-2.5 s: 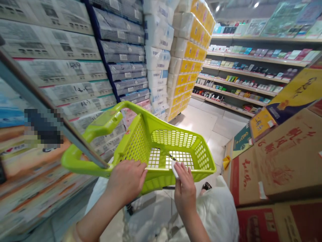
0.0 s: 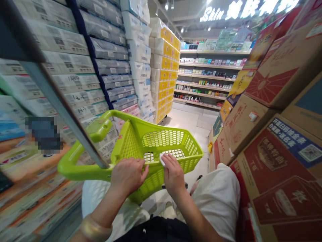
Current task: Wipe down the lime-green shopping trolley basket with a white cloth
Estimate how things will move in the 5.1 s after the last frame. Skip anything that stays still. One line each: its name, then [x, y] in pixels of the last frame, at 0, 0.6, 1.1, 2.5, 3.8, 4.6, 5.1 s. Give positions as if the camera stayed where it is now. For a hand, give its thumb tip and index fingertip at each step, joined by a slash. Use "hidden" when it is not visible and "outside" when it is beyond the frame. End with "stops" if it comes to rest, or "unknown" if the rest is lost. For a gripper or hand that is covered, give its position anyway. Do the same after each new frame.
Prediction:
white cloth: [163, 159] [156, 165] [165, 163] [168, 163] [162, 166] stops
left hand: [147, 165]/[141, 169] [148, 167]/[142, 170] [148, 170]/[143, 173] [149, 171]/[145, 173] stops
right hand: [165, 167]/[158, 157] [163, 171]/[154, 161] [168, 171]/[160, 161] [172, 171]/[164, 161] [170, 173]/[162, 163] stops

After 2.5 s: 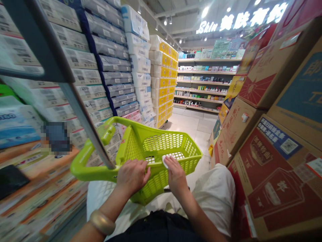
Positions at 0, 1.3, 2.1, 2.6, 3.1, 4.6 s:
white cloth: [166, 161] [160, 164] [161, 165] [160, 165] [173, 161] [181, 162]
left hand: [148, 168]/[145, 170] [149, 167]/[146, 171] [149, 167]/[146, 171] [149, 166]/[145, 169] [141, 162]/[138, 164] [159, 175]/[162, 162]
right hand: [170, 169]/[162, 159] [168, 170]/[160, 162] [168, 171]/[160, 163] [167, 171]/[159, 163] [176, 167]/[169, 159] [186, 169]/[179, 160]

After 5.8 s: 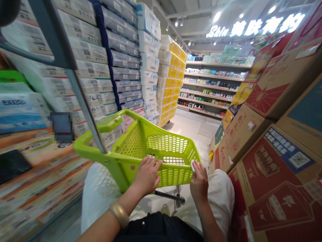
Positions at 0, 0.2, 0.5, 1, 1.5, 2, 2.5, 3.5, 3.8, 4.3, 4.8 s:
white cloth: [193, 165] [176, 166] [194, 165] [196, 166] [196, 165] [195, 166] [191, 166] [183, 166] [185, 166] [186, 165] [195, 166]
right hand: [194, 172]/[190, 161] [182, 174]/[175, 163] [195, 173]/[191, 162] [197, 174]/[193, 162] [196, 174]/[192, 162] [196, 174]/[192, 162] [194, 174]/[189, 162] [187, 173]/[182, 162] [189, 172]/[184, 161] [189, 173]/[184, 161] [196, 173]/[192, 161]

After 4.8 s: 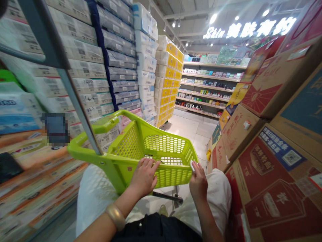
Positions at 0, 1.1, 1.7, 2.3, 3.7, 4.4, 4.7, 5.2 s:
white cloth: [193, 166] [192, 166] [184, 166] [174, 167] [193, 166] [182, 167] [193, 166] [191, 166]
right hand: [194, 173]/[189, 161] [193, 173]/[189, 161] [187, 173]/[181, 162] [180, 174]/[173, 163] [194, 174]/[190, 163] [187, 174]/[181, 163] [194, 174]/[189, 163] [193, 174]/[188, 163]

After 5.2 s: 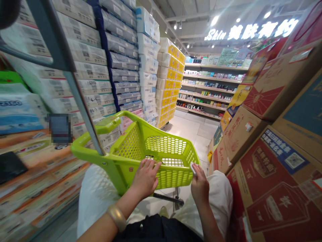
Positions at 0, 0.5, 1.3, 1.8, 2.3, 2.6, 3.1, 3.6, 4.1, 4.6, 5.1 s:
lime-green shopping trolley: [147, 154] [147, 154] [147, 154] [149, 152] [154, 148] [159, 146] [163, 143] [167, 145] [167, 145] [164, 144] [161, 145]
white cloth: [193, 167] [191, 167] [175, 168] [194, 166] [192, 168] [188, 169] [177, 172] [174, 174] [168, 175] [165, 175] [173, 174]
left hand: [157, 177]/[162, 164] [157, 177]/[162, 164] [157, 177]/[161, 164] [157, 176]/[161, 163] [155, 169]/[160, 155] [153, 163]/[159, 147] [166, 179]/[173, 161] [164, 178]/[165, 167] [162, 178]/[164, 167] [162, 182]/[165, 169] [160, 181]/[160, 176]
right hand: [194, 175]/[189, 164] [193, 176]/[188, 164] [180, 176]/[174, 165] [197, 171]/[192, 164] [195, 174]/[190, 166] [191, 175]/[187, 165] [181, 179]/[174, 168] [180, 181]/[172, 171] [173, 182]/[164, 174] [171, 183]/[162, 174] [177, 181]/[169, 171]

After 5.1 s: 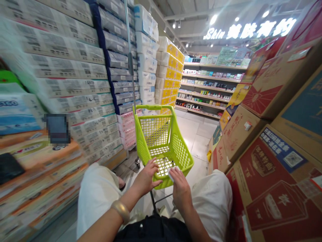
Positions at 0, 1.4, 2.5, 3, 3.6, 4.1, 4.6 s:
lime-green shopping trolley: [160, 145] [156, 146] [157, 146] [154, 142] [149, 141] [152, 142] [154, 142]
white cloth: [173, 173] [171, 173] [182, 169] [174, 169] [170, 169] [156, 174] [164, 171]
left hand: [160, 181]/[159, 176] [157, 185]/[155, 183] [157, 184]/[155, 181] [151, 178]/[150, 176] [148, 174]/[146, 172] [150, 177]/[148, 176] [151, 178]/[150, 176]
right hand: [176, 181]/[169, 171] [176, 180]/[168, 172] [182, 177]/[175, 168] [176, 178]/[169, 169] [175, 177]/[168, 168] [163, 179]/[155, 172] [167, 178]/[159, 170]

